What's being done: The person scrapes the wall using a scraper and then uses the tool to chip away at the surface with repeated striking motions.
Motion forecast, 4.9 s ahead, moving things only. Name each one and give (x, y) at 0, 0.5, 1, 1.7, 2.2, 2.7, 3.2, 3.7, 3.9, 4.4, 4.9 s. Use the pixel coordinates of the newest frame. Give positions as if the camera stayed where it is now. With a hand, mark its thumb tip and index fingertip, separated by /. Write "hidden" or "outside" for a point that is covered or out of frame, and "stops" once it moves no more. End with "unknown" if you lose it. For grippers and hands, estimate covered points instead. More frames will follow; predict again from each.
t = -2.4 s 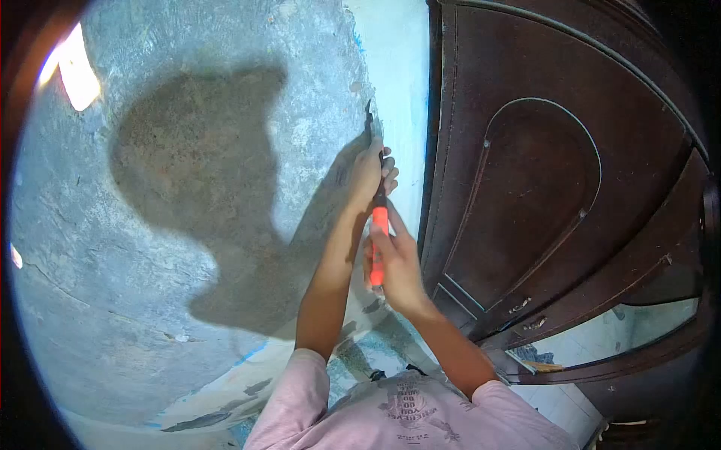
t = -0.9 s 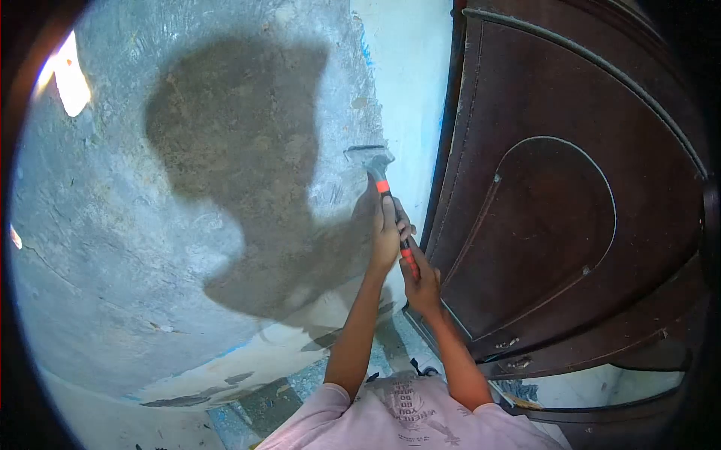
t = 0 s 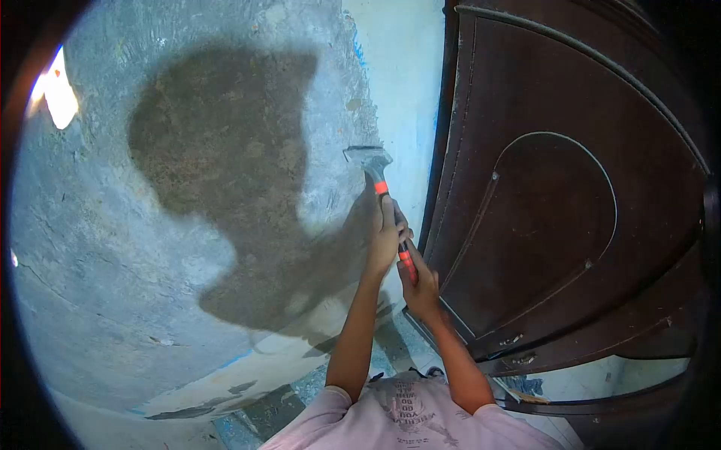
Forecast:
metal scraper with orange and black handle: (384, 196) (384, 185) (383, 200) (382, 191) (382, 198) (386, 187) (381, 194) (380, 189) (377, 188) (372, 218) (362, 272)
left hand: (386, 195)/(398, 214) (386, 185)/(399, 204) (388, 198)/(397, 217) (387, 189)/(394, 206) (388, 196)/(395, 212) (394, 182)/(398, 200) (386, 188)/(392, 210) (384, 181)/(392, 201) (382, 182)/(390, 200) (375, 222)/(384, 233) (357, 272)/(366, 288)
right hand: (402, 262)/(410, 235) (406, 260)/(411, 235) (400, 268)/(410, 241) (399, 265)/(408, 237) (400, 267)/(407, 243) (401, 263)/(408, 242) (395, 269)/(405, 248) (390, 269)/(400, 247) (383, 268)/(395, 246) (379, 285)/(387, 268) (361, 319)/(364, 315)

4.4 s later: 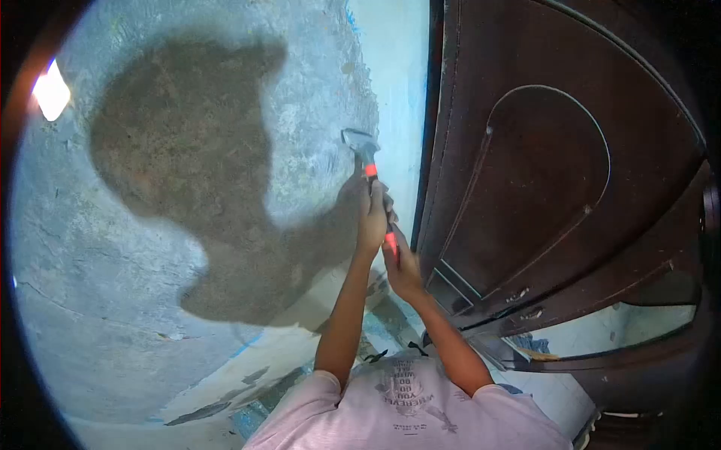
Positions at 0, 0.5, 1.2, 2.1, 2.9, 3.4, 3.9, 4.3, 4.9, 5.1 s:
metal scraper with orange and black handle: (373, 179) (366, 238) (374, 210) (376, 226) (377, 224) (377, 209) (378, 218) (377, 227) (376, 208) (377, 227)
left hand: (377, 182)/(387, 193) (361, 237)/(371, 252) (372, 217)/(378, 228) (375, 222)/(384, 238) (379, 223)/(385, 237) (379, 211)/(386, 227) (376, 215)/(386, 232) (381, 231)/(386, 242) (373, 206)/(385, 224) (376, 224)/(384, 238)
right hand: (387, 244)/(393, 228) (369, 286)/(371, 283) (376, 259)/(375, 265) (386, 273)/(387, 269) (383, 272)/(387, 267) (386, 260)/(389, 259) (388, 263)/(390, 265) (390, 271)/(393, 274) (387, 260)/(389, 260) (389, 270)/(391, 272)

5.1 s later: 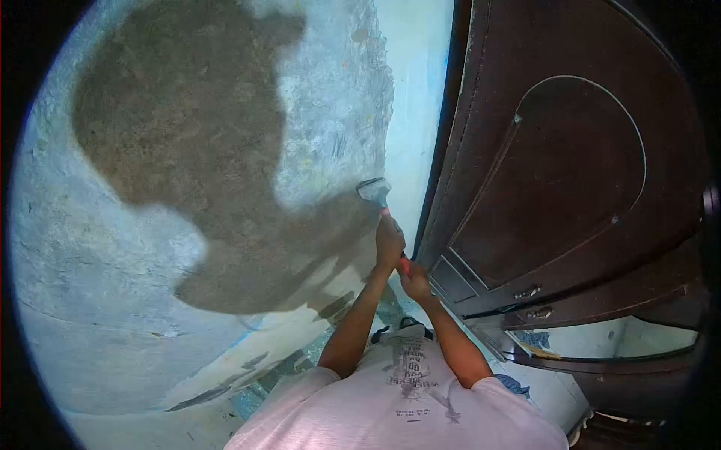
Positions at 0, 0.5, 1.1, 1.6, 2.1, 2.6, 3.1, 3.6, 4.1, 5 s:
metal scraper with orange and black handle: (385, 215) (386, 203) (387, 218) (386, 224) (383, 211) (383, 224) (384, 223) (385, 219) (383, 196) (384, 212)
left hand: (385, 212)/(392, 227) (396, 211)/(394, 211) (384, 212)/(395, 228) (385, 221)/(396, 239) (384, 213)/(391, 228) (384, 222)/(392, 239) (391, 223)/(394, 232) (384, 216)/(396, 234) (384, 199)/(395, 219) (386, 209)/(395, 230)

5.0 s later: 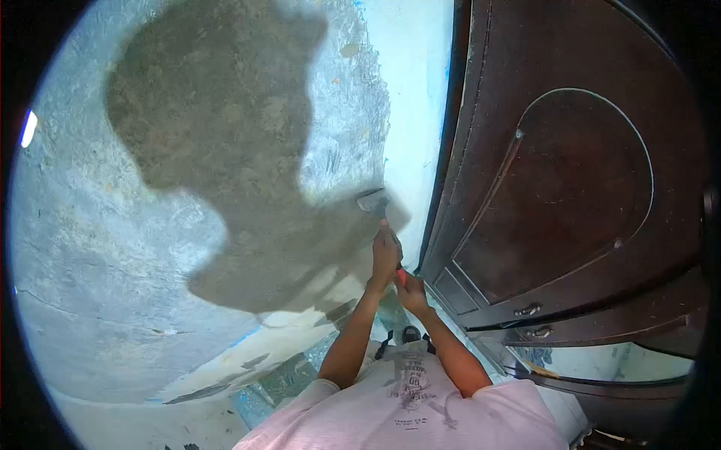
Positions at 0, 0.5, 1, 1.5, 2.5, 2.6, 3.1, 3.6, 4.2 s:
metal scraper with orange and black handle: (384, 225) (383, 229) (385, 215) (385, 210) (386, 202) (387, 186) (386, 204) (383, 205) (385, 191)
left hand: (384, 223)/(394, 243) (382, 222)/(392, 243) (385, 213)/(397, 236) (382, 209)/(398, 233) (383, 200)/(399, 225) (382, 188)/(401, 218) (383, 201)/(399, 229) (381, 199)/(397, 226) (383, 188)/(399, 216)
right hand: (394, 280)/(396, 278) (392, 274)/(394, 272) (394, 267)/(398, 269) (395, 264)/(399, 269) (399, 259)/(402, 260) (398, 252)/(402, 257) (401, 262)/(406, 267) (398, 262)/(401, 264) (402, 256)/(404, 262)

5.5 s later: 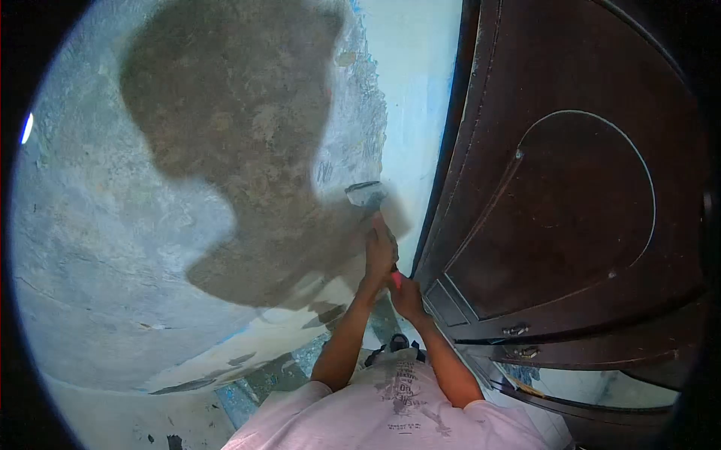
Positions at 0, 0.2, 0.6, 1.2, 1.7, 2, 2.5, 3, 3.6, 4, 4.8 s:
metal scraper with orange and black handle: (376, 218) (376, 196) (375, 206) (376, 210) (381, 205) (379, 213) (380, 188) (378, 199) (379, 192) (381, 206) (379, 202)
left hand: (376, 208)/(388, 233) (373, 197)/(391, 223) (371, 202)/(385, 230) (375, 204)/(389, 230) (376, 202)/(390, 229) (376, 208)/(390, 234) (375, 190)/(391, 220) (375, 197)/(390, 224) (376, 189)/(391, 220) (379, 202)/(392, 230) (377, 197)/(390, 227)
right hand: (386, 276)/(391, 275) (386, 267)/(392, 268) (387, 271)/(391, 274) (389, 270)/(393, 276) (391, 269)/(396, 275) (390, 273)/(395, 277) (390, 263)/(394, 268) (393, 266)/(396, 270) (396, 262)/(400, 270) (397, 271)/(399, 275) (394, 268)/(398, 274)

